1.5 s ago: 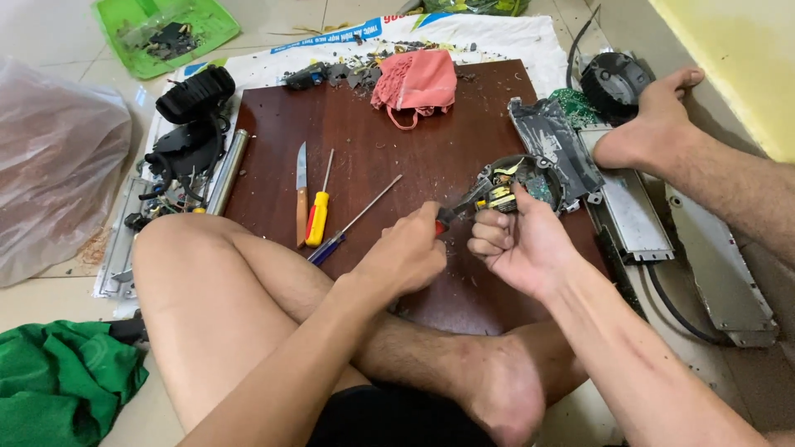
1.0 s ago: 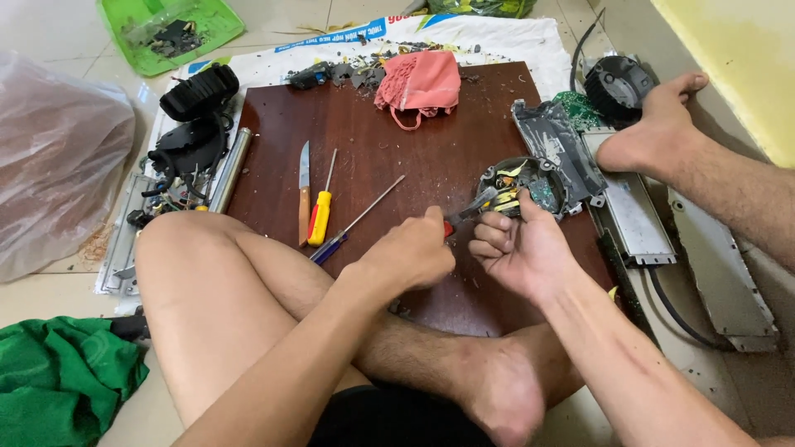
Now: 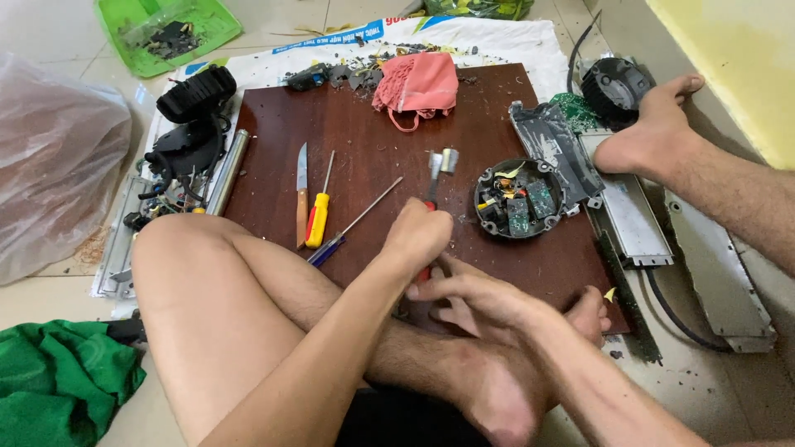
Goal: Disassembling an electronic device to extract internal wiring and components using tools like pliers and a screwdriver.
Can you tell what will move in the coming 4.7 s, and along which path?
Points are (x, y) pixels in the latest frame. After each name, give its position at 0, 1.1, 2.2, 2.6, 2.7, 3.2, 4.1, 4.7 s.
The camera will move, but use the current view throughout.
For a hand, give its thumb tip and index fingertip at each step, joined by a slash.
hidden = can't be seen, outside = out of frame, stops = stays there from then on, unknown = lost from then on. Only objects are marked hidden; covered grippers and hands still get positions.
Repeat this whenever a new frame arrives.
red and black pliers: (431, 205) (471, 235) (478, 233) (463, 231) (461, 234) (467, 239) (411, 224) hidden
small transformer: (445, 161) (497, 196) (504, 199) (507, 195) (508, 204) (507, 205) (491, 205) (477, 214)
left hand: (441, 231)/(432, 221) (463, 263)/(459, 276) (467, 259)/(462, 263) (452, 259)/(442, 256) (457, 265)/(449, 264) (459, 269)/(450, 264) (412, 228)/(386, 221) (470, 214)/(467, 217)
right hand: (414, 297)/(423, 251) (426, 289)/(432, 266) (419, 301)/(416, 277) (495, 192)/(494, 206) (508, 194)/(507, 207) (513, 191)/(511, 202) (518, 194)/(498, 210) (488, 205)/(483, 212)

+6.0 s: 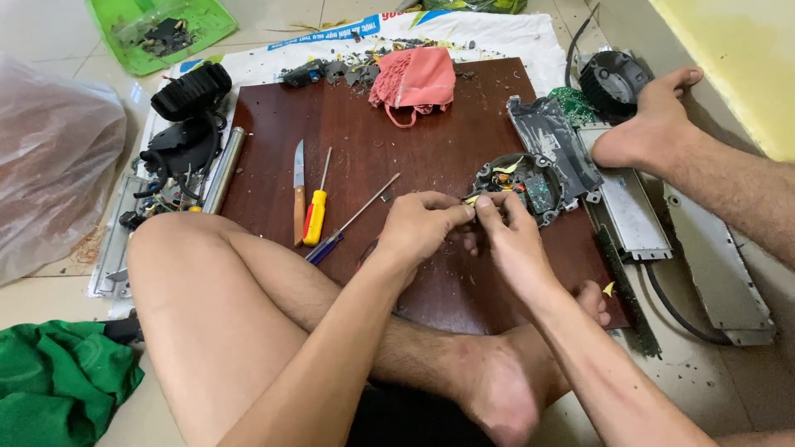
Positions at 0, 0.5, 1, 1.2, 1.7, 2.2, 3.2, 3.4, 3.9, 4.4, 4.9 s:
small transformer: (473, 205) (476, 214) (484, 204) (472, 205) (469, 209) (462, 230) (428, 206) (440, 215) (450, 224) stops
left hand: (472, 215)/(460, 210) (464, 215)/(462, 213) (474, 212)/(466, 215) (468, 213)/(461, 214) (428, 199)/(439, 215) (454, 219)/(453, 222) (416, 197)/(420, 194) (428, 208)/(430, 204) (439, 215)/(443, 216) (431, 215)/(431, 224) (445, 228)/(446, 227)
right hand: (480, 198)/(475, 204) (482, 199)/(474, 210) (488, 197)/(485, 202) (475, 198)/(473, 196) (482, 192)/(468, 201) (464, 213)/(466, 230) (462, 222)/(466, 222) (467, 236)/(469, 228) (470, 228)/(460, 222) (470, 219)/(461, 221) (510, 197)/(508, 199)

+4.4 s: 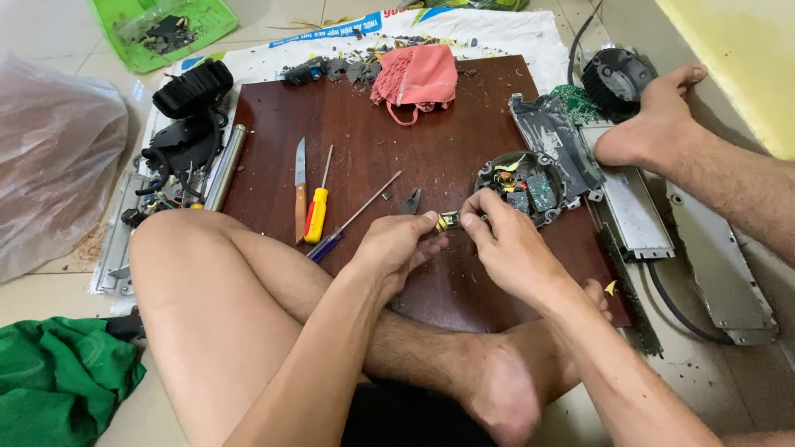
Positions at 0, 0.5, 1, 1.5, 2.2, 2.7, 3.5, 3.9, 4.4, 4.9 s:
small yellow-taped coil bobbin: hidden (452, 233) (410, 219) (385, 219) (414, 227) (435, 232) stops
yellow tape ring: hidden hidden hidden hidden hidden (471, 161) (509, 212) (493, 229) (488, 210) (534, 200)
left hand: (432, 213)/(432, 222) (445, 226)/(447, 225) (406, 215)/(408, 217) (371, 215)/(380, 214) (439, 202)/(447, 190) (429, 190)/(431, 200) (444, 214)/(454, 213) (433, 214)/(443, 216) (425, 213)/(434, 215) (369, 171)/(376, 172)
right hand: (470, 217)/(462, 219) (511, 195)/(509, 197) (577, 157)/(578, 162) (636, 159)/(628, 156) (467, 207)/(453, 206) (465, 219)/(464, 227) (518, 196)/(508, 199) (507, 218)/(484, 200) (498, 215)/(483, 202) (533, 198)/(537, 198)

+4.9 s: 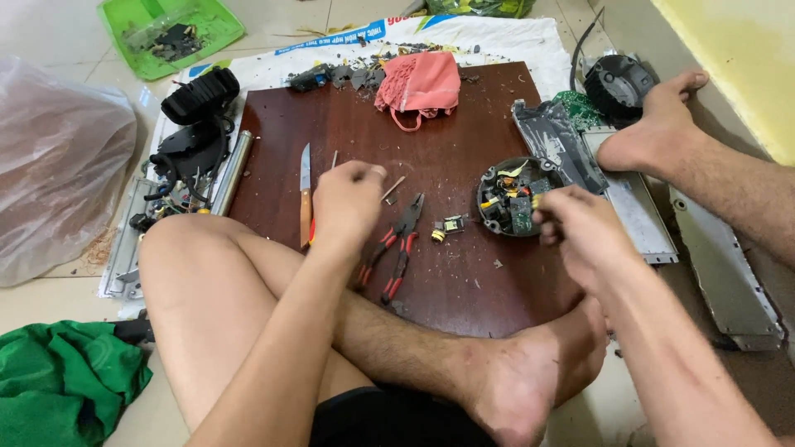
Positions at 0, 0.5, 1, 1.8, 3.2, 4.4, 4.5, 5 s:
small yellow-taped coil bobbin: (439, 235) (439, 235) (439, 235) (437, 226) (433, 247) (464, 217) (461, 204) (451, 233)
yellow tape ring: (538, 201) (413, 286) stops
left hand: (375, 175)/(381, 176) (176, 157)/(190, 163) (184, 172)/(187, 173) (432, 246)/(425, 219) (442, 262)/(431, 244) (434, 260)/(423, 248) (435, 261)/(428, 250) (381, 217)/(385, 210)
right hand: (536, 202)/(540, 202) (452, 268)/(437, 260) (453, 270)/(451, 258) (443, 224)/(434, 231) (438, 244)/(436, 252) (471, 210)/(469, 221) (471, 199)/(469, 207) (457, 219)/(448, 221)

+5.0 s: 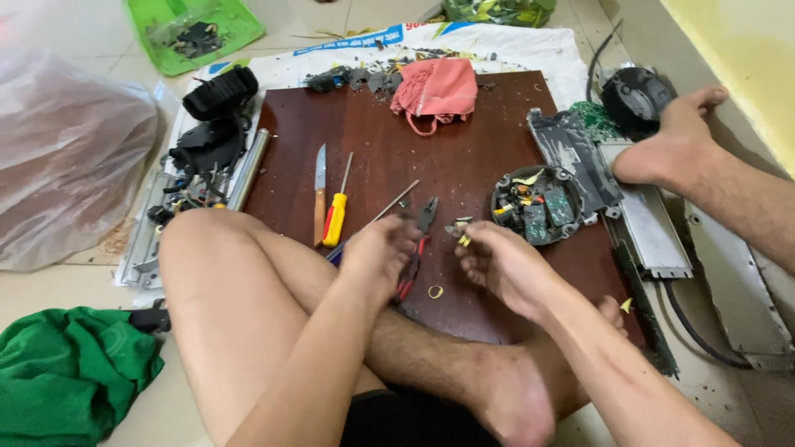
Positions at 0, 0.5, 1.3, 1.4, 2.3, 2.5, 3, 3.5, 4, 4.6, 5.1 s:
small yellow-taped coil bobbin: (465, 240) (449, 250) (461, 233) (462, 228) (467, 221) (466, 220) (470, 217) (471, 215) (465, 213) (459, 217) (464, 229)
left hand: (395, 221)/(399, 214) (255, 145)/(255, 136) (450, 240)/(451, 225) (444, 232)/(443, 221) (466, 231)/(459, 222) (458, 225)/(459, 222) (472, 228)/(462, 214) (468, 229)/(465, 210) (463, 219)/(461, 210) (462, 222)/(460, 226) (462, 218)/(458, 227)
right hand: (471, 226)/(461, 227) (458, 244)/(448, 243) (467, 230)/(461, 229) (472, 226)/(463, 224) (475, 218)/(468, 217) (476, 218)/(468, 214) (476, 218)/(472, 215) (479, 217)/(474, 211) (467, 224)/(463, 211) (466, 221)/(456, 216) (472, 222)/(465, 222)

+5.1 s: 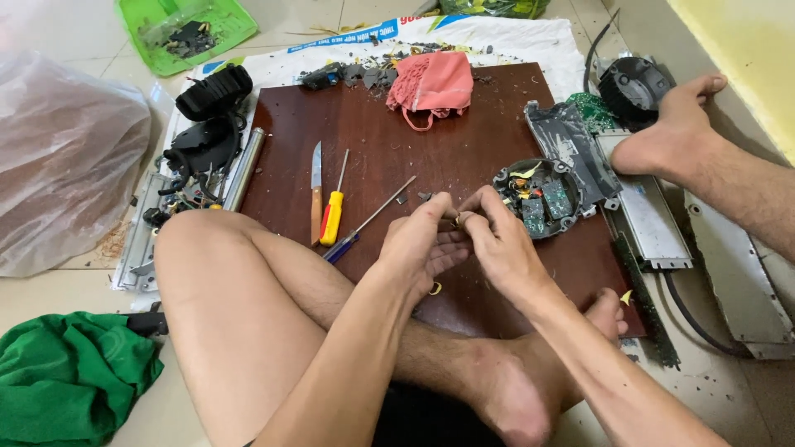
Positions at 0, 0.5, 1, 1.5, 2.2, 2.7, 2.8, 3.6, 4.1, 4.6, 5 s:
blue-handled screwdriver: (364, 225) (364, 225) (365, 222) (368, 207) (417, 284) (413, 269) (409, 265) (416, 252) (465, 266) (423, 261) (419, 264)
small yellow-taped coil bobbin: (458, 221) (458, 226) (469, 226) (462, 254) (483, 248) (490, 250) (490, 251) (495, 244) (493, 241) (489, 242) (486, 243)
left hand: (456, 209)/(452, 218) (449, 219)/(446, 229) (395, 242)/(395, 234) (364, 221)/(365, 216) (411, 292)/(427, 282) (411, 275)/(426, 267) (409, 271)/(424, 265) (416, 257)/(429, 254) (462, 277)/(472, 274) (422, 268)/(431, 260) (414, 273)/(426, 265)
right hand: (466, 213)/(459, 214) (461, 232)/(458, 223) (469, 230)/(461, 222) (463, 249)/(460, 244) (486, 259)/(482, 246) (494, 259)/(490, 245) (494, 260)/(491, 246) (495, 252)/(493, 242) (493, 253)/(497, 243) (494, 253)/(490, 239) (492, 251)/(485, 239)

